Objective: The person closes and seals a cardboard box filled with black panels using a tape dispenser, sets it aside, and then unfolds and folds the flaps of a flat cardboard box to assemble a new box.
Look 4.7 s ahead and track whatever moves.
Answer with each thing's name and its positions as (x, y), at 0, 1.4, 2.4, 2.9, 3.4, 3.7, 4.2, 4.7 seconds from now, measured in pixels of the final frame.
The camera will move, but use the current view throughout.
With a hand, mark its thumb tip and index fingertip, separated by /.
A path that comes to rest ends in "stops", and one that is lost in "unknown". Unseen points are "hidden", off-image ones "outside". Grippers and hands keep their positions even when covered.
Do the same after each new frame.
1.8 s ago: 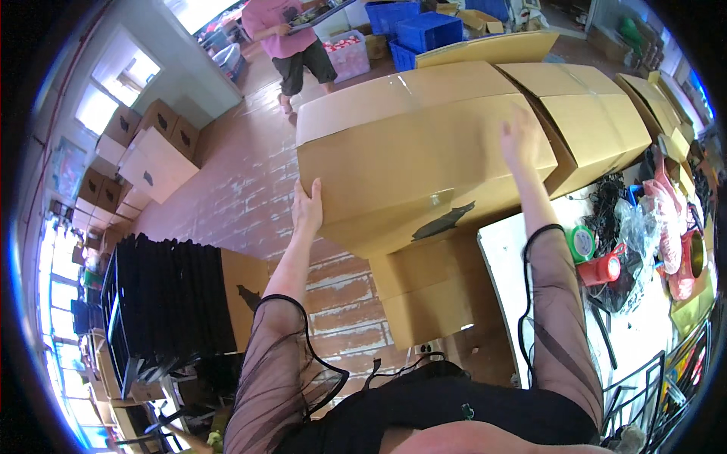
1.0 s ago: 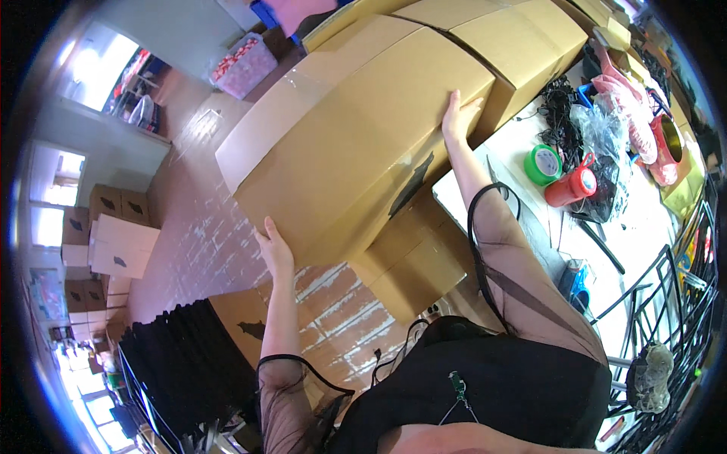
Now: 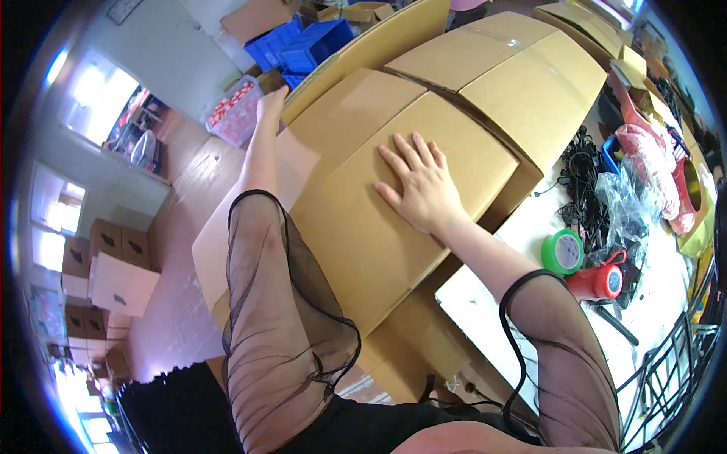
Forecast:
foldable cardboard box: (352, 59) (268, 116) outside outside outside outside hidden hidden
left hand: (287, 85)/(283, 91) (211, 184)/(199, 170) outside outside outside outside outside outside

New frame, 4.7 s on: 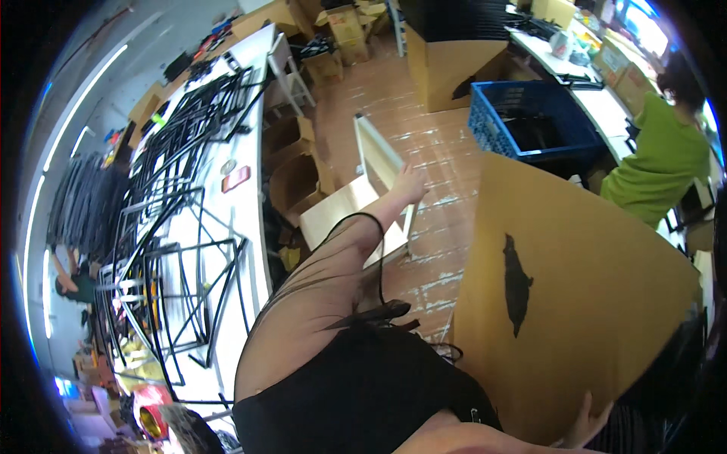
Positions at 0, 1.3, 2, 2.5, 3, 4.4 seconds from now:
foldable cardboard box: (562, 295) (491, 285) (475, 262) (483, 256) (501, 264) (443, 312)
light wooden chair with white frame: (363, 199) (395, 191) stops
left hand: (426, 191)/(421, 181) (421, 170)/(422, 170) (523, 223)/(533, 212) (535, 199)/(538, 182) (591, 158)/(586, 146) (552, 239)/(560, 242)
right hand: (588, 395)/(607, 384) (508, 241)/(529, 240) (485, 249)/(503, 246) (479, 242)/(489, 262) (453, 321)/(453, 344) (375, 383)/(364, 386)

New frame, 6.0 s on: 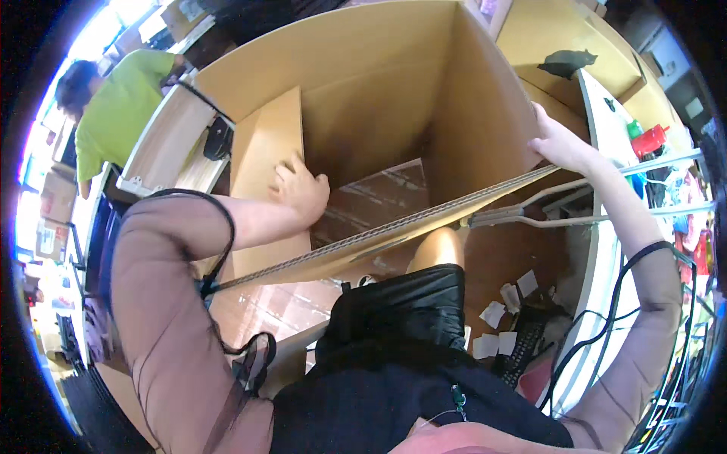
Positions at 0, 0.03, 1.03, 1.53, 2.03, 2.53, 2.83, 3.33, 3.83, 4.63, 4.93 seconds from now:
foldable cardboard box: (375, 148) (370, 148) (388, 175) (391, 142) (377, 100) (355, 118) (370, 104) (352, 138) (338, 144) (366, 118) (356, 124)
left hand: (308, 180)/(284, 153) (315, 183)/(289, 158) (384, 222)/(363, 211) (408, 254)/(400, 234) (408, 198)/(395, 187) (421, 186)/(408, 170) (423, 176)/(408, 169) (187, 81)/(194, 76) (318, 180)/(315, 149) (426, 115)/(437, 94) (404, 135)/(413, 123)
right hand: (531, 139)/(521, 101) (530, 141)/(520, 101) (490, 68)/(464, 73) (520, 80)/(482, 76) (417, 99)/(400, 64) (406, 164)/(382, 140) (494, 52)/(466, 57) (454, 128)/(474, 126) (473, 101)/(473, 101) (466, 105)/(466, 106) (458, 90)/(460, 91)

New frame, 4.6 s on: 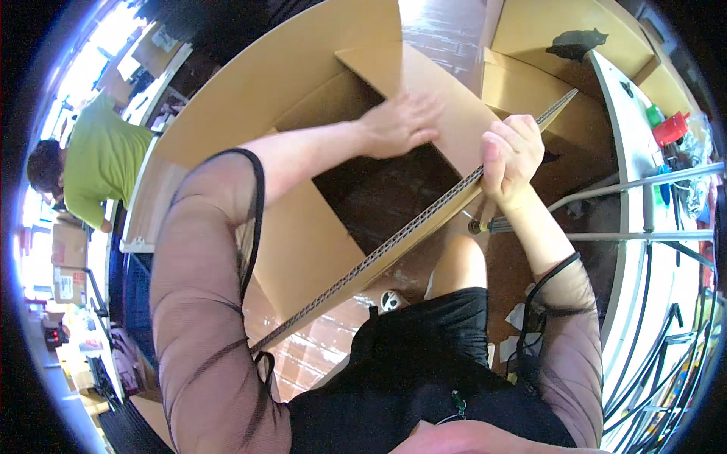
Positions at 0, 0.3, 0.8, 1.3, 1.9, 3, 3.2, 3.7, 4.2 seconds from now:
foldable cardboard box: (358, 170) (352, 160) (347, 190) (369, 174) (363, 155) (387, 166) (393, 165) (392, 159) (388, 176)
left hand: (432, 135)/(442, 106) (410, 156)/(418, 139) (270, 201)/(259, 203) (324, 186)/(315, 158) (321, 172)/(314, 152) (383, 147)/(358, 122) (384, 139)/(359, 115) (368, 138)/(351, 123) (349, 165)/(340, 140)
right hand: (482, 139)/(482, 139) (470, 118)/(472, 117) (418, 54)/(427, 67) (395, 122)/(403, 107) (393, 151)/(410, 121) (400, 138)/(424, 105) (398, 137)/(407, 105) (391, 138)/(393, 111) (381, 166)/(391, 129)

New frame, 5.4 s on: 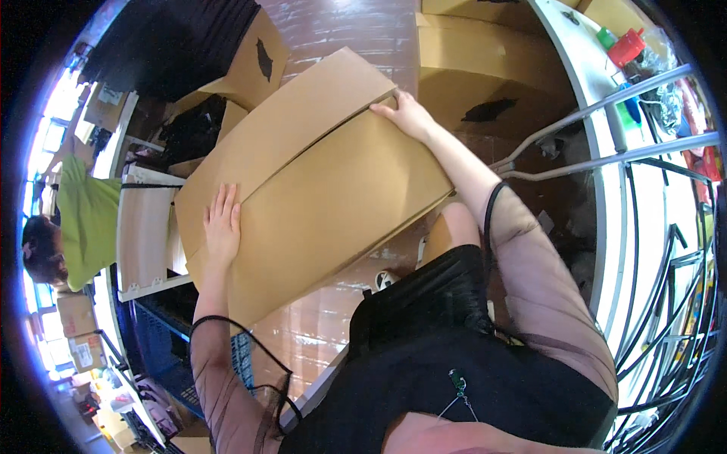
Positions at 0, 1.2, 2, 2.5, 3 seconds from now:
foldable cardboard box: (312, 187) (317, 188) (324, 192) (322, 189) (327, 180)
left hand: (237, 206)/(233, 185) (181, 251)/(188, 253) (282, 183)/(276, 156) (277, 182)/(272, 158) (274, 185)/(268, 160)
right hand: (370, 109)/(396, 84) (360, 96)/(388, 74) (331, 131)/(351, 96) (576, 111)/(576, 103) (614, 99)/(619, 110)

